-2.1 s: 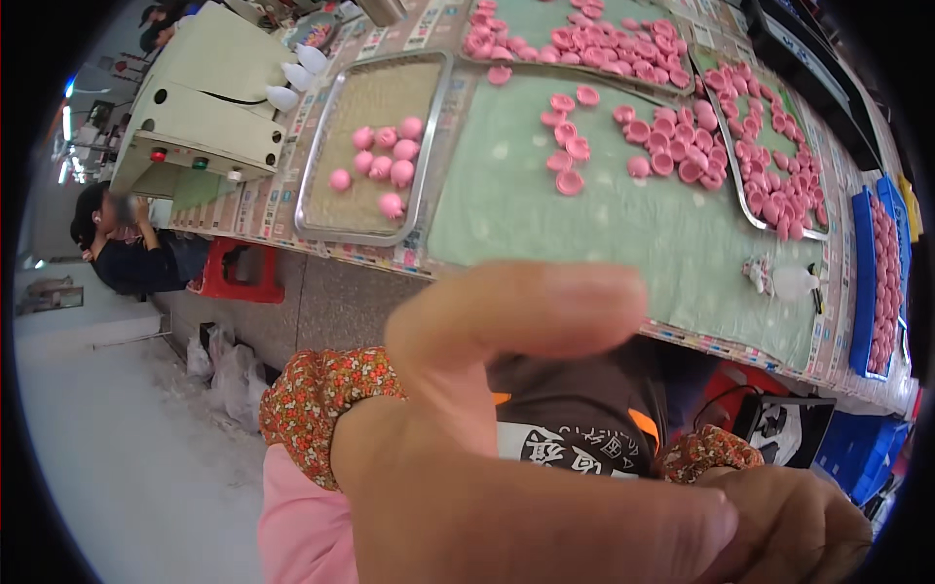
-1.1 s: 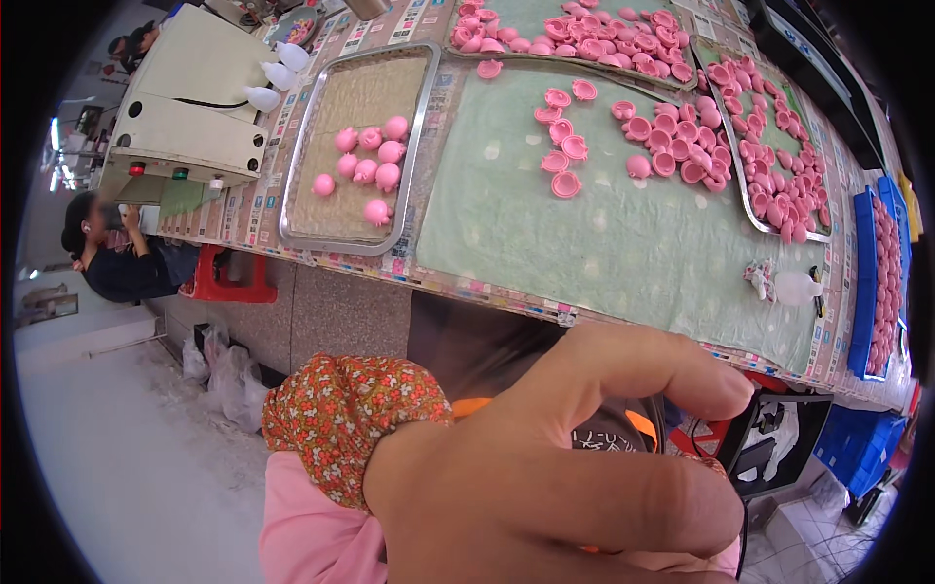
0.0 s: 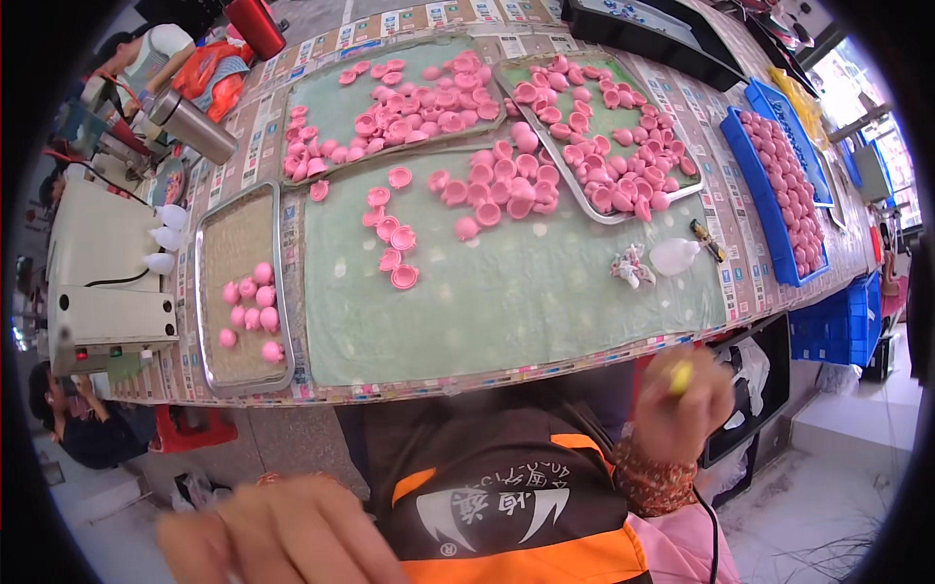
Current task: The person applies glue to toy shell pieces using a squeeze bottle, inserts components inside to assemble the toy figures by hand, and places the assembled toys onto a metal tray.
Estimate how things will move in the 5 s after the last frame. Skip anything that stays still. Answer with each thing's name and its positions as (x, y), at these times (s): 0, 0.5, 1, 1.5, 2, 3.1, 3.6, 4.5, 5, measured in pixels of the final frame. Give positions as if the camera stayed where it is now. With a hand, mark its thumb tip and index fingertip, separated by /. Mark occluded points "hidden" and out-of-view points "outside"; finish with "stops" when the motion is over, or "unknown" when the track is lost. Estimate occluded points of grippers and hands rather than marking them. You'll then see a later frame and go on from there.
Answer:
white glue squeeze bottle: (673, 257) (675, 255) (693, 279) (494, 337) (504, 349) (495, 416) (500, 418) (508, 410) (525, 396)
pink toy half shell: (405, 276) (405, 276) (411, 283) (460, 351) (465, 372) (421, 371) (433, 375) (437, 384) (419, 387)
left hand: outside (364, 272)/(363, 247) (409, 289)/(405, 269) (455, 354)/(460, 329) (471, 396)/(464, 350) (411, 385)/(436, 346) (425, 390)/(443, 353) (423, 395)/(452, 371) (411, 403)/(428, 372)
right hand: (692, 398)/(684, 393) (678, 270)/(697, 242) (698, 273)/(703, 254) (474, 367)/(495, 309) (476, 369)/(500, 331) (502, 434)/(512, 397) (500, 434)/(516, 408) (503, 429)/(519, 400) (523, 412)/(537, 376)

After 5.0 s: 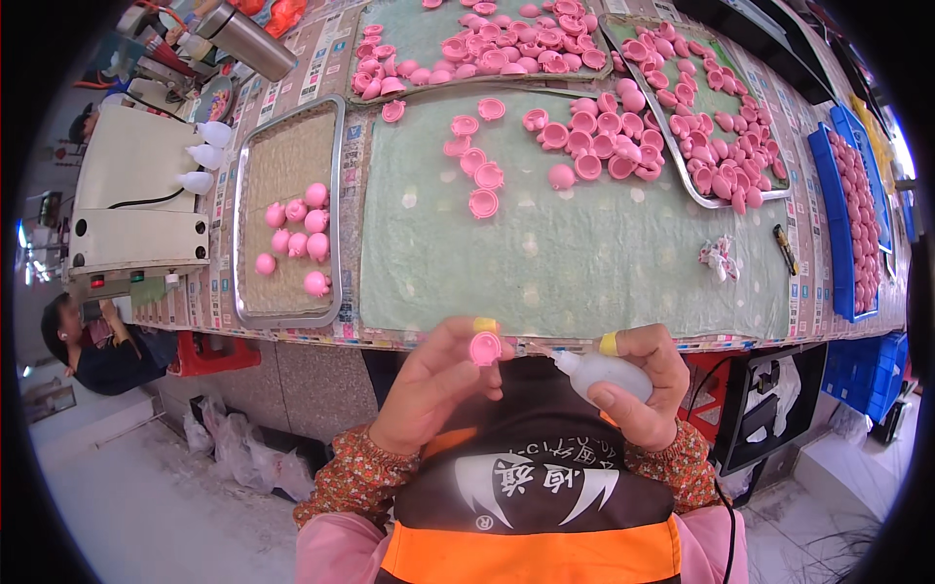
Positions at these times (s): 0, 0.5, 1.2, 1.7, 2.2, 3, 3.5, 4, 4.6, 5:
white glue squeeze bottle: (606, 377) (597, 386) (583, 384) (593, 386) (597, 384) (763, 250) stops
pink toy half shell: (485, 347) (476, 332) (490, 337) (499, 339) (503, 342) (505, 323) (474, 307) (461, 311) (508, 311) (505, 311)
pink toy half shell: (561, 177) (561, 177) (561, 177) (561, 177) (561, 177) (561, 177) (561, 177) (561, 237) (582, 258) (591, 244)
left hand: (472, 363)/(491, 330) (464, 349)/(480, 304) unknown
right hand: (592, 390)/(611, 353) (584, 403)/(599, 364) (560, 402)/(584, 369) (572, 403)/(595, 371) (575, 404)/(596, 370) (761, 250)/(784, 233) (605, 211)/(603, 192) (568, 241)/(575, 227) (586, 271)/(597, 244) (596, 250)/(607, 224)

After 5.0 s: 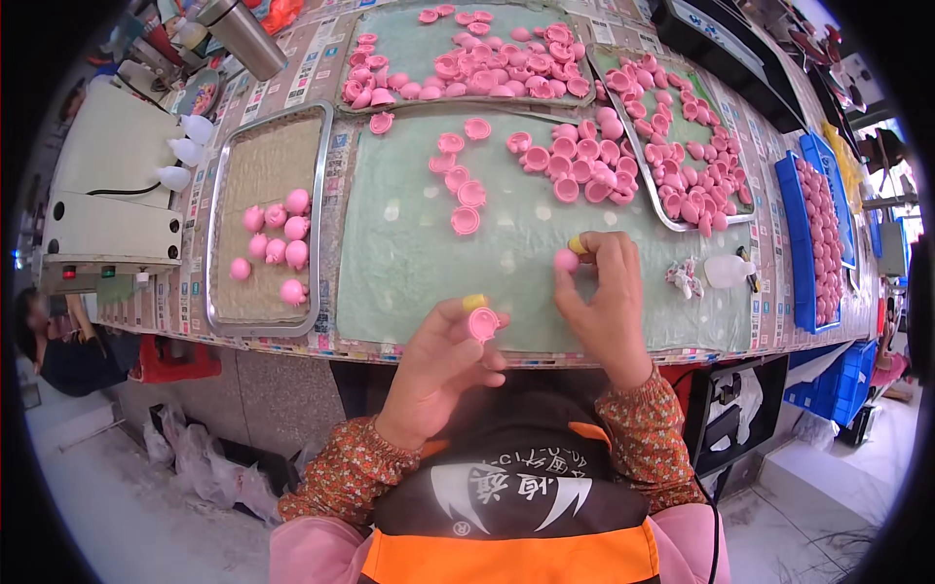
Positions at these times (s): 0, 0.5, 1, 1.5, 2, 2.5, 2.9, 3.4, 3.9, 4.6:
pink toy half shell: (482, 324) (482, 324) (486, 327) (491, 335) (503, 350) (511, 359) (501, 362) (501, 369) (499, 369) (502, 379)
pink toy half shell: (565, 261) (514, 236) stops
pink toy half shell: (565, 190) (565, 190) (565, 286) (561, 283) (516, 355) (515, 362) (504, 362) (505, 369) (501, 370) (504, 381)
left hand: (475, 343)/(480, 303) (471, 341)/(479, 302) (468, 340)/(486, 306) (479, 354)/(486, 312) (499, 368)/(501, 327) (504, 378)/(503, 342) (505, 378)/(504, 339) (499, 385)/(491, 348) (492, 378)/(486, 352) (498, 392)/(484, 369)
right hand: (569, 267)/(582, 244) (579, 206)/(583, 193) (575, 275)/(580, 266) (571, 295)/(582, 269) (522, 373)/(536, 335) (523, 383)/(539, 355) (519, 377)/(530, 358) (508, 385)/(520, 352) (508, 388)/(517, 363) (513, 398)/(516, 380)

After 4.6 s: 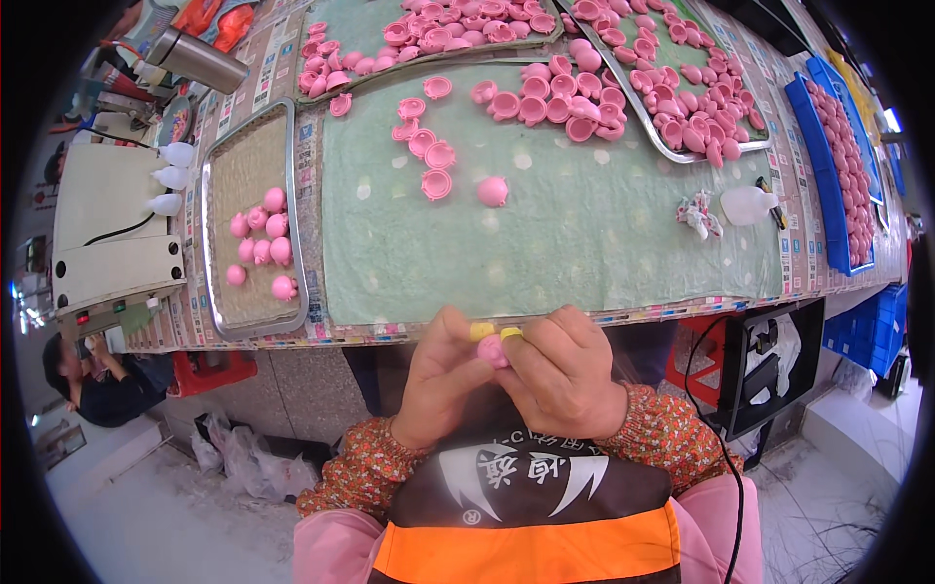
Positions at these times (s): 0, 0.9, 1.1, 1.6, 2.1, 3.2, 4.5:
white glue squeeze bottle: (745, 206) (745, 206) (745, 206) (745, 204) (727, 239) (517, 328) (543, 387)
pink toy half shell: (492, 350) (260, 273) stops
pink toy half shell: (495, 352) (260, 273) stops
pink toy half shell: (435, 184) (435, 184) (435, 184) (435, 221) (435, 261) (482, 348) (464, 324)
left hand: (489, 365)/(476, 341) (270, 282)/(256, 267) (264, 279)/(248, 261) (443, 194)/(440, 167) (441, 257)/(434, 248) (481, 364)/(475, 322) (444, 341)/(471, 290)
right hand: (511, 369)/(509, 350) (633, 276)/(646, 250) (710, 249)/(731, 232) (738, 207)/(769, 193) (693, 236)/(726, 217) (497, 349)/(509, 293) (530, 403)/(553, 377)

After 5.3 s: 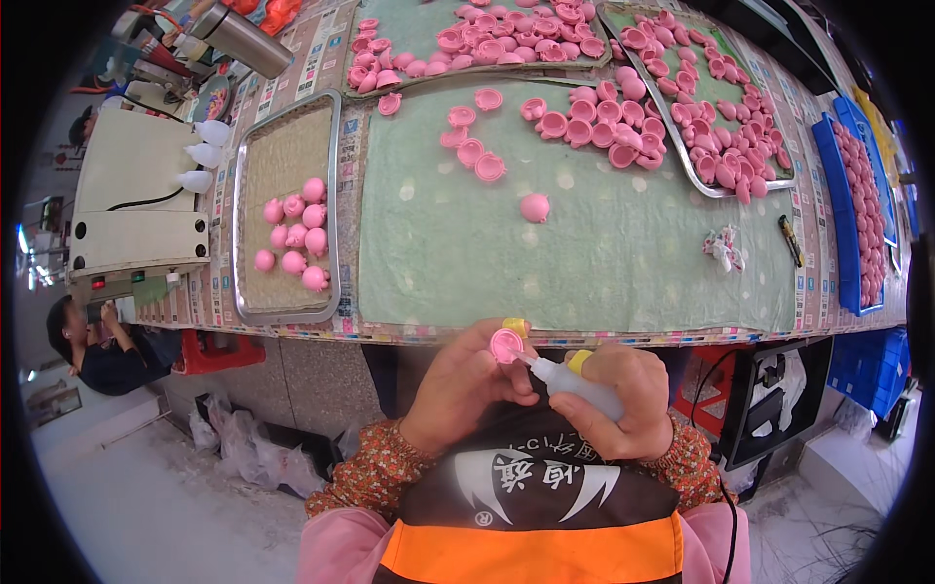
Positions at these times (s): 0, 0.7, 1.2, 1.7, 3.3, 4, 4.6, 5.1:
white glue squeeze bottle: (583, 390) (599, 379) (589, 387) (578, 389) (713, 243) (738, 233) stops
pink toy half shell: (505, 346) (467, 336) (474, 325) (496, 334) (500, 331) (489, 324) (488, 327) (497, 331)
pink toy half shell: hidden hidden hidden hidden hidden hidden (606, 212) (632, 208)
left hand: (485, 354)/(519, 327) (453, 346)/(473, 306) (449, 328)/(482, 296) (465, 327)/(506, 312) (479, 336)/(513, 305) (462, 330)/(495, 297) (470, 335)/(497, 303) unknown
right hand: (557, 407)/(585, 378) (575, 398)/(600, 351) (570, 406)/(594, 358) (554, 407)/(578, 372) (708, 243)/(735, 204) (730, 219)/(758, 197) (626, 220)/(619, 206) (672, 254)/(669, 240)

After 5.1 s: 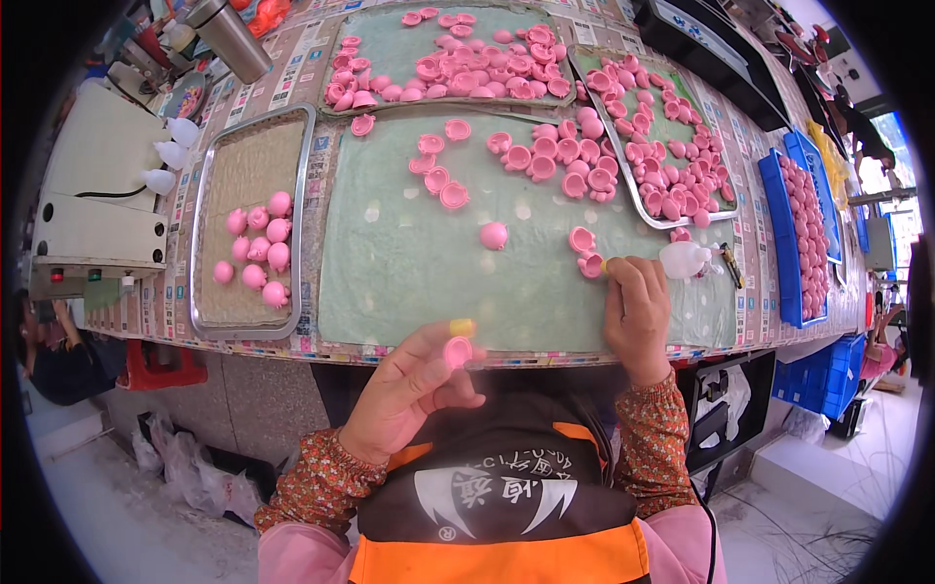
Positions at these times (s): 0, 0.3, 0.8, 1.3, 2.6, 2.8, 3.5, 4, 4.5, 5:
pink toy half shell: (456, 351) (462, 353) (466, 353) (471, 355) (491, 370) (498, 378) (489, 376) (487, 380) (485, 374) (483, 382)
pink toy half shell: (592, 264) (585, 264) (594, 278) (603, 292) (501, 374) (505, 380) (492, 377) (491, 380) (489, 376) (486, 384)
right hand: (619, 280)/(617, 267) (587, 273)/(598, 250) (607, 304)/(591, 293) (612, 304)/(627, 289) (507, 395)/(518, 365) (510, 404)/(523, 375) (501, 394)/(511, 370) (498, 401)/(505, 368) (494, 393)/(506, 361) (494, 399)/(499, 380)

